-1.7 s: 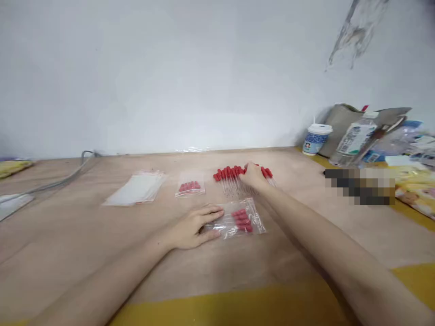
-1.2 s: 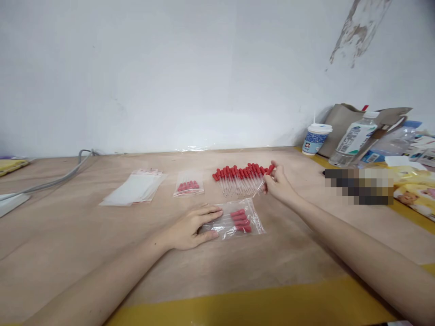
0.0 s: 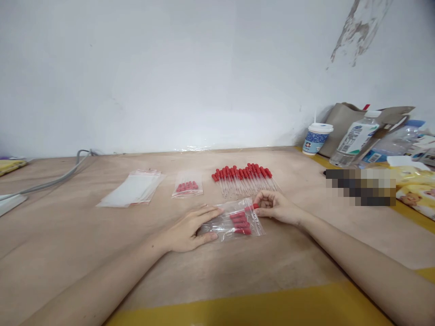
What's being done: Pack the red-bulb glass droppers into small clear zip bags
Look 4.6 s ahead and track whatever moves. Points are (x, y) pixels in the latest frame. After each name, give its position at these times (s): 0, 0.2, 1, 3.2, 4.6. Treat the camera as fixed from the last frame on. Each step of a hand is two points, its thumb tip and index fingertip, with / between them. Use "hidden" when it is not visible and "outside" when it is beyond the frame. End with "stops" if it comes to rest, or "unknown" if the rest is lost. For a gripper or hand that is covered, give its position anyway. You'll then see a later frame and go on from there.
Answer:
clear zip bag of droppers: (232, 220) (232, 219) (234, 224) (172, 187) (172, 187)
clear zip bag: hidden hidden hidden (132, 187) (222, 219)
red-bulb glass dropper: (243, 209) (234, 211) (229, 214) hidden hidden
left hand: (216, 236)/(225, 210) (216, 236)/(225, 211) (212, 230)/(226, 214) (143, 181)/(140, 180) (211, 230)/(219, 213)
right hand: (254, 212)/(257, 206) (247, 209)/(248, 206) (246, 208)/(245, 200) (251, 207)/(249, 207) (243, 173)/(246, 170)

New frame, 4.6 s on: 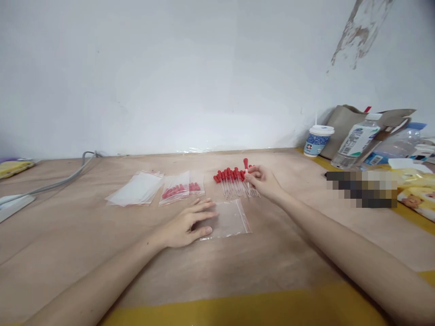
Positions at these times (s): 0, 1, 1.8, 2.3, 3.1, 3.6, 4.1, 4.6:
red-bulb glass dropper: (247, 175) (262, 195) (242, 217) (230, 223) (228, 230) stops
red-bulb glass dropper: hidden hidden hidden hidden hidden (240, 171) (254, 168) (245, 205)
left hand: (213, 231)/(221, 215) (216, 234)/(226, 220) (217, 235)/(225, 210) (217, 238)/(223, 215) (215, 231)/(225, 221) (212, 236)/(232, 236) (215, 233)/(224, 219) (217, 236)/(225, 216)
right hand: (245, 175)/(248, 172) (256, 194)/(266, 177) (255, 221)/(251, 214) (245, 222)/(243, 230) (244, 207)/(247, 201) (235, 170)/(238, 171) (255, 161)/(258, 161) (256, 194)/(260, 195)

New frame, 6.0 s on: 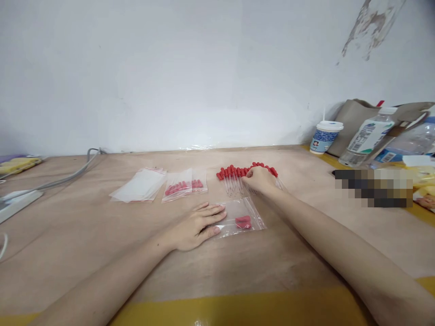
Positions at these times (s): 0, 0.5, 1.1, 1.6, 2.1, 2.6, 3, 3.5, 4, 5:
red-bulb glass dropper: hidden (248, 174) (263, 196) (256, 201) (238, 215) (232, 218) stops
red-bulb glass dropper: hidden hidden hidden hidden hidden hidden hidden (236, 171) (268, 190) (234, 213)
right hand: (246, 178)/(247, 180) (245, 173)/(248, 178) (261, 190)/(269, 180) (264, 192)/(266, 189) (252, 213)/(245, 212) (254, 196)/(252, 197) (236, 173)/(238, 175) (234, 173)/(235, 172) (262, 188)/(274, 170) (248, 209)/(250, 211)

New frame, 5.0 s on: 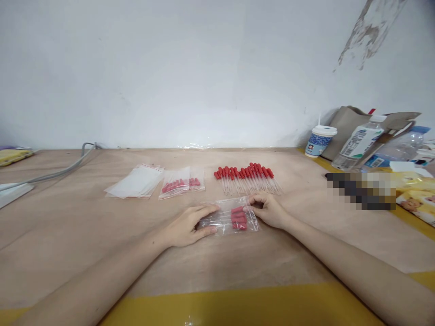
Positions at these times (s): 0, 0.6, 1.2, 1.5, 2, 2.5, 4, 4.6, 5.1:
clear zip bag: (230, 216) (230, 216) (230, 216) (230, 216) (230, 216) (229, 215) (236, 195) (194, 178) (201, 178)
red-bulb glass dropper: hidden hidden (243, 174) (266, 180) (257, 196) (241, 206) hidden hidden hidden
right hand: (244, 208)/(246, 210) (242, 176)/(243, 179) (239, 172)/(244, 178) (260, 179)/(271, 166) (258, 188)/(264, 187) (252, 209)/(248, 203) (251, 180)/(247, 180) (204, 175)/(204, 176) (235, 184)/(238, 188)

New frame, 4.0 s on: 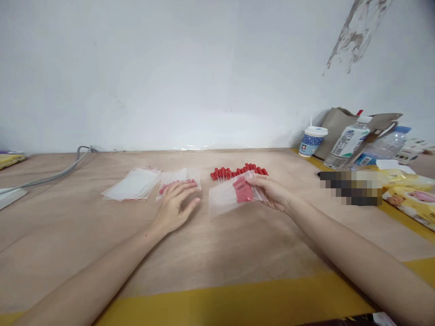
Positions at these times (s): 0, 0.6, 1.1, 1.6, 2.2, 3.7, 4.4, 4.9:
clear zip bag: (231, 195) (190, 179) (198, 180) stops
clear zip bag: hidden hidden (131, 183) (125, 186) (216, 211) (220, 218) stops
red-bulb glass dropper: hidden hidden hidden (260, 175) (257, 170) (250, 194) (237, 211) (233, 214)
left hand: (197, 199)/(200, 190) (165, 182)/(164, 176) (139, 188)/(137, 193) (135, 187)/(132, 188) (212, 220)/(216, 219) (211, 234)/(221, 222) (208, 237)/(223, 228) (210, 239)/(225, 228)
right hand: (246, 180)/(243, 180) (201, 176)/(201, 177) (231, 184)/(234, 188) (254, 171)/(254, 173) (251, 165)/(250, 164) (259, 183)/(262, 184) (249, 214)/(251, 209) (247, 220)/(253, 215)

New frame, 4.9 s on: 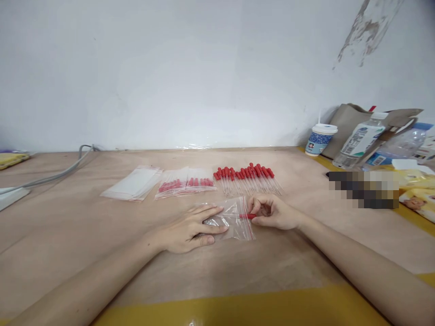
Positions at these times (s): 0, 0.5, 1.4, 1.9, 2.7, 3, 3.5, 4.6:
red-bulb glass dropper: (237, 216) (235, 219) (225, 217) (229, 226) stops
red-bulb glass dropper: hidden hidden hidden hidden (262, 170) (263, 171) (269, 176) (244, 214)
left hand: (213, 242)/(229, 232) (211, 229)/(217, 207) (214, 230)/(212, 224) (210, 229)/(220, 220) (211, 231)/(222, 219) (212, 231)/(222, 219) (211, 231)/(222, 219) (212, 231)/(222, 210)
right hand: (252, 223)/(258, 218) (252, 216)/(249, 215) (245, 220)/(247, 211) (247, 212)/(250, 211) (258, 167)/(260, 168) (258, 169)/(260, 173) (269, 165)/(273, 163) (257, 214)/(257, 211)

